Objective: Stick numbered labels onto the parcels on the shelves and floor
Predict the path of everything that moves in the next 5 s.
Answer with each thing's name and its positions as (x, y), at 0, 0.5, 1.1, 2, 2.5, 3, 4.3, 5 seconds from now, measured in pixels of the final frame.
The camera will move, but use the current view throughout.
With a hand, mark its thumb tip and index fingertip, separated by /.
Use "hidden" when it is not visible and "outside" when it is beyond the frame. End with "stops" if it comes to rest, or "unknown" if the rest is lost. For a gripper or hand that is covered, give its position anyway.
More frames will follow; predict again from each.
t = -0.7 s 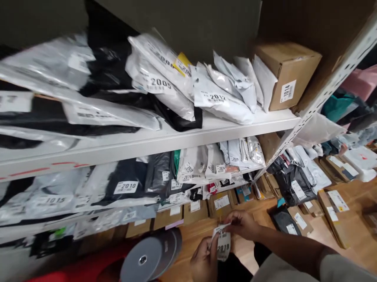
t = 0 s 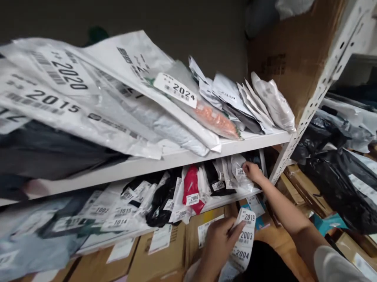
strip of numbered labels: (243, 243) (242, 244) (258, 212) (258, 213) (258, 215) (257, 217) (253, 221) (253, 221)
white label numbered 2019: (247, 217) (246, 216) (267, 192) (261, 172) (259, 173) (258, 174) stops
white label numbered 2003: (245, 236) (243, 229) (260, 205) hidden hidden hidden hidden hidden
left hand: (242, 222)/(233, 240) (238, 222)/(238, 231) (259, 196)/(252, 207) (254, 179)/(252, 180) (253, 174)/(250, 181) (252, 177)/(246, 182) (253, 190)/(246, 177) (253, 190)/(247, 177)
right hand: (245, 168)/(242, 170) (239, 184)/(237, 187) (266, 193)/(264, 196) (261, 176)/(257, 174) (256, 181)/(260, 171) (260, 187)/(258, 173) (259, 194)/(258, 178) (258, 194)/(257, 178)

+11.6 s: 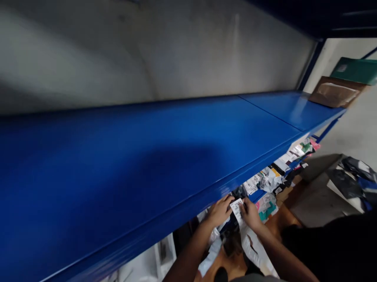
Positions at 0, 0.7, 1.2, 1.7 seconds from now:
strip of numbered labels: (247, 233) (249, 218) stops
left hand: (231, 206)/(236, 201) (241, 207)/(241, 209) (240, 198)/(242, 201) (240, 208)/(241, 210)
right hand: (238, 202)/(239, 207) (241, 202)/(239, 203) (240, 194)/(241, 197) (234, 198)/(233, 203)

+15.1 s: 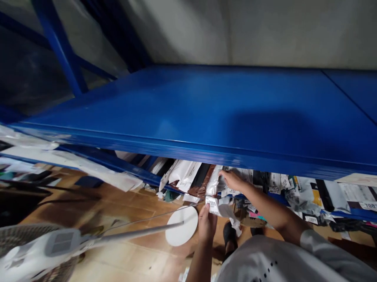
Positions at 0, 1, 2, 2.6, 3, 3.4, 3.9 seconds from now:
strip of numbered labels: (219, 208) (219, 210) (199, 211) (194, 216) (190, 219) stops
white label numbered 2010: hidden (216, 196) (196, 197) (193, 196) (190, 199) (193, 198) (195, 198)
left hand: (209, 203)/(213, 202) (210, 194)/(213, 204) (193, 198)/(197, 203) (187, 199)/(191, 205) (184, 201)/(193, 203) (191, 197)/(192, 204) (193, 198)/(192, 207)
right hand: (226, 179)/(218, 175) (216, 186)/(215, 189) (200, 193)/(198, 195) (198, 194)/(197, 195) (192, 200)/(194, 200) (199, 197)/(197, 197) (202, 193)/(201, 197)

